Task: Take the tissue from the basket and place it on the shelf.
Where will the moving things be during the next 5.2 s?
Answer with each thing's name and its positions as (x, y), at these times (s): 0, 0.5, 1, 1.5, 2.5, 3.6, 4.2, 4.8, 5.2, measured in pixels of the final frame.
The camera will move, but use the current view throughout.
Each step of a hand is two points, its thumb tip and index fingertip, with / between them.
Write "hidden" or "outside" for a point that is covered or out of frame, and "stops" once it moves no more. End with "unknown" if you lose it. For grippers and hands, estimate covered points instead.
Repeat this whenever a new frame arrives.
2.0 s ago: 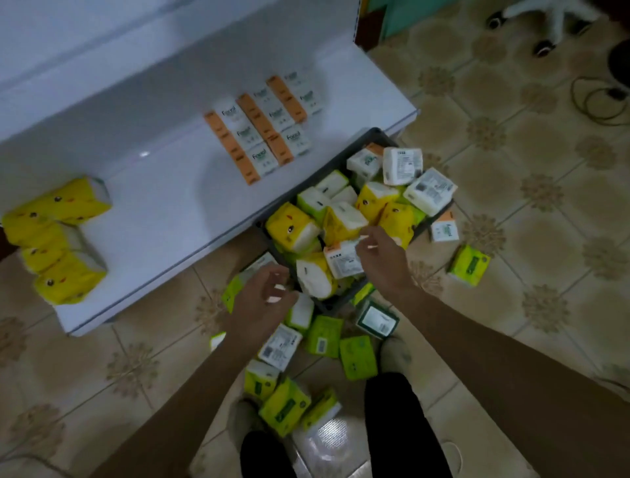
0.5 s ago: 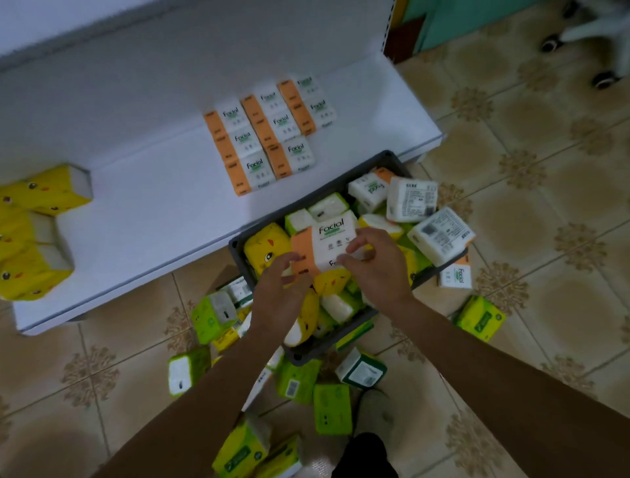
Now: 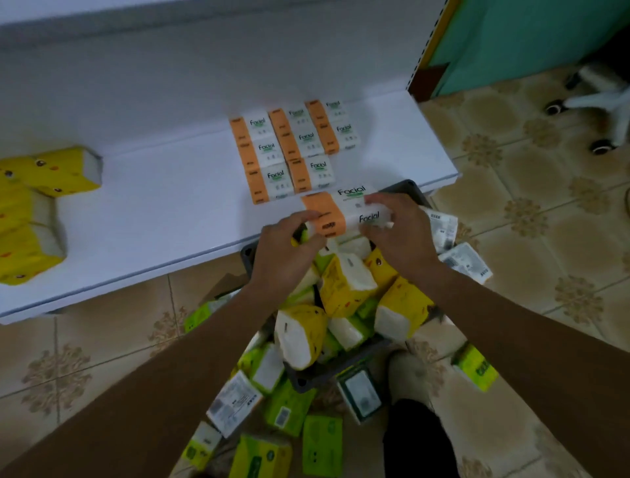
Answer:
orange and white Facial tissue pack: (345, 210) (359, 164) (346, 159) stops
yellow cartoon-face tissue pack: (346, 284) (346, 284) (346, 284) (346, 284) (283, 239) (49, 251) (78, 217) (69, 203) (67, 202)
left hand: (323, 230)/(323, 209) (319, 206)/(316, 194) (311, 194)/(311, 184) (311, 231)/(311, 223) (272, 286)/(240, 231) outside/(8, 269) (21, 277)/(20, 268) (12, 278)/(7, 267) (25, 273)/(17, 258)
right hand: (362, 226)/(365, 197) (376, 165)/(379, 155) (362, 169)/(359, 156) (338, 202)/(342, 204) (298, 212)/(301, 211) (50, 279)/(49, 216) (78, 233)/(84, 197) (75, 221)/(78, 189) (105, 206)/(109, 168)

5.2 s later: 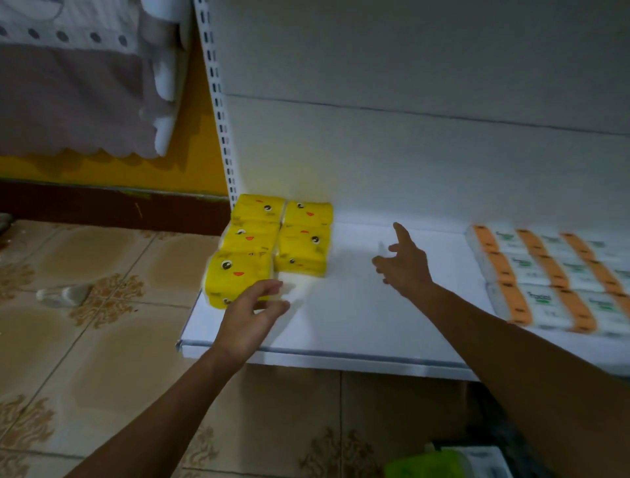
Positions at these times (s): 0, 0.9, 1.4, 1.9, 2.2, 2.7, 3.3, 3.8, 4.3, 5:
yellow cartoon-face tissue pack: outside outside outside outside outside (549, 350) (310, 281) (305, 282) stops
left hand: (285, 300)/(284, 280) outside outside outside outside (442, 317)/(436, 302) (264, 336)/(258, 314) (295, 322)/(289, 300) (587, 378)/(567, 329) outside
right hand: (375, 260)/(395, 224) outside outside outside outside (571, 403)/(603, 331) (312, 291)/(332, 262) (314, 302)/(353, 250) outside outside

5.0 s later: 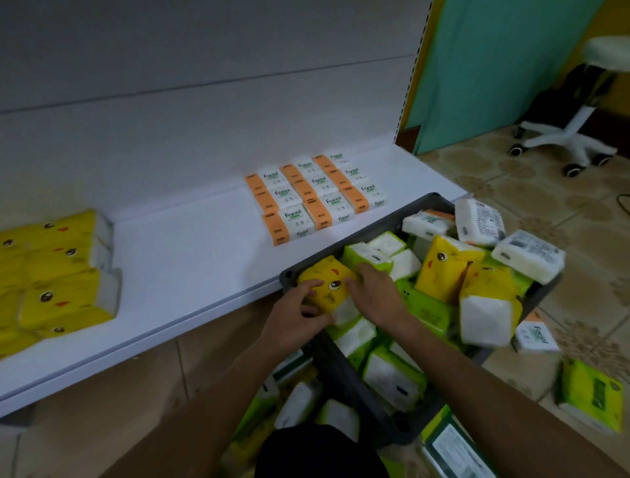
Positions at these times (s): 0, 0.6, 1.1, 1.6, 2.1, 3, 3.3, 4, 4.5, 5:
yellow cartoon-face tissue pack: (330, 287) (343, 282) (303, 250) (168, 245) (155, 243) (129, 221) stops
yellow cartoon-face tissue pack: (488, 304) (488, 304) (488, 304) (488, 304) (488, 304) (488, 304) (488, 304) (488, 304) (491, 304) (443, 247)
left hand: (336, 314)/(328, 279) (353, 304)/(326, 266) (319, 280)/(267, 238) (152, 274)/(117, 218) (97, 303)/(62, 275) (88, 276)/(57, 250) (93, 280)/(61, 253) (297, 272)/(296, 242) (418, 318)/(412, 290) (401, 296)/(392, 220)
right hand: (345, 274)/(355, 274) (342, 277)/(347, 250) (313, 227)/(317, 210) (177, 268)/(159, 207) (154, 259)/(156, 225) (137, 236)/(154, 213) (148, 239)/(161, 217) (352, 206)/(351, 181) (470, 271)/(484, 264) (469, 229)/(445, 213)

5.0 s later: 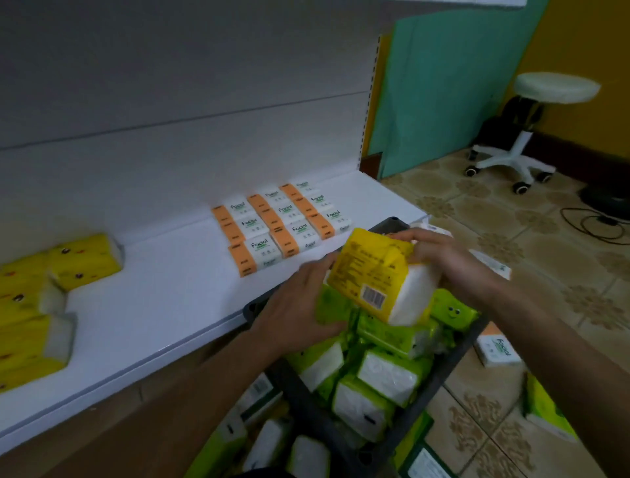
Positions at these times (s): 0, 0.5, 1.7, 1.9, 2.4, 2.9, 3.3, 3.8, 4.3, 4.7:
yellow cartoon-face tissue pack: (382, 276) (149, 281) (95, 298) (89, 291) (83, 287) stops
yellow cartoon-face tissue pack: (398, 286) (398, 286) (398, 286) (398, 286) (398, 286) (398, 286) (401, 288) (400, 298) (325, 266) (294, 272)
left hand: (353, 324)/(340, 250) (154, 318)/(118, 280) (48, 380)/(51, 361) (63, 383)/(55, 357) (65, 386)/(55, 355) (198, 318)/(198, 279) (336, 320)/(331, 280) (341, 336)/(342, 295) (309, 300)/(306, 252) (246, 259)/(250, 232)
right hand: (406, 257)/(385, 242) (190, 293)/(189, 269) (103, 310)/(114, 262) (86, 304)/(114, 272) (113, 308)/(131, 274) (277, 239)/(273, 234) (422, 284)/(411, 255) (386, 289)/(386, 252) (344, 243)/(344, 251) (311, 278)/(309, 272)

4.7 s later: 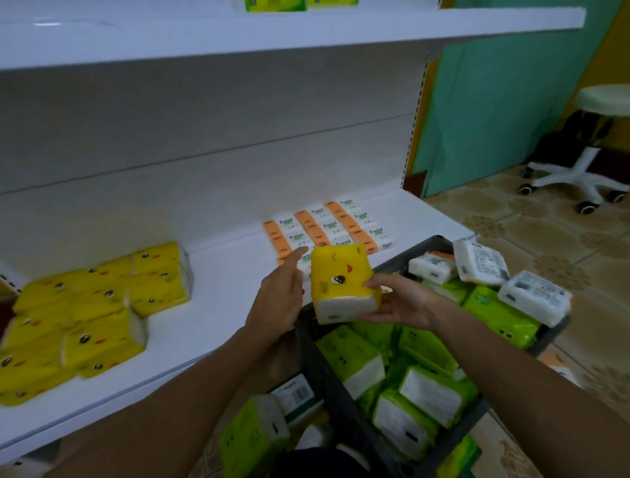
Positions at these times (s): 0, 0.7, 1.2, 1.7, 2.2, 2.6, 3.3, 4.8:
yellow cartoon-face tissue pack: (344, 283) (249, 282) (164, 304) (157, 318) stops
green smiley-face tissue pack: (374, 330) (374, 330) (374, 330) (374, 330) (374, 330) (366, 310) (419, 198) outside
left hand: (302, 267)/(306, 244) (249, 306)/(224, 268) (143, 350)/(119, 318) (135, 371)/(114, 347) (202, 328)/(187, 297) (328, 316)/(321, 283) (396, 245)/(387, 198) unknown
right hand: (359, 289)/(357, 284) (251, 306)/(264, 247) (171, 318)/(179, 284) (162, 330)/(173, 299) (248, 279)/(252, 256) (370, 304)/(389, 281) (441, 213)/(449, 195) outside

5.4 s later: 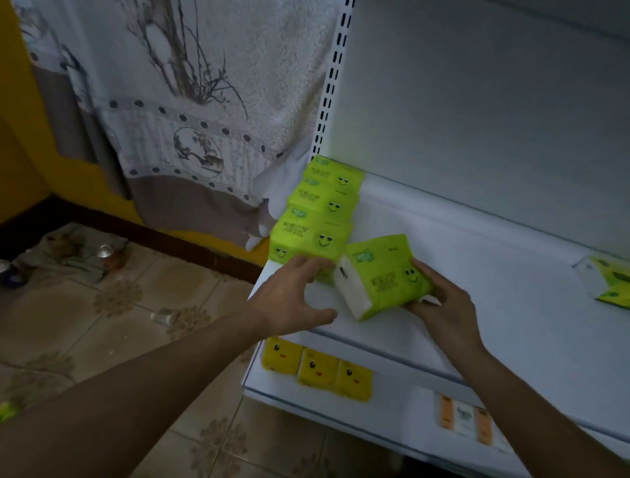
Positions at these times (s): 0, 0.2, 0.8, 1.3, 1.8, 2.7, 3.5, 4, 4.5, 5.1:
green smiley-face tissue pack: (382, 276) (399, 275) (390, 210) (383, 201) stops
green smiley-face tissue pack: outside outside outside outside outside outside outside outside (508, 346) (393, 252)
left hand: (341, 313)/(338, 257) (326, 313)/(330, 272) (319, 322)/(322, 293) (324, 318)/(325, 290) (437, 410)/(431, 369) outside outside outside (444, 404)/(414, 363) (353, 326)/(346, 314)
right hand: (400, 303)/(410, 259) (418, 308)/(427, 269) (391, 227)/(414, 213) (397, 237)/(415, 211) (553, 338)/(547, 321) outside outside outside (539, 404)/(569, 357) (398, 279)/(423, 247)

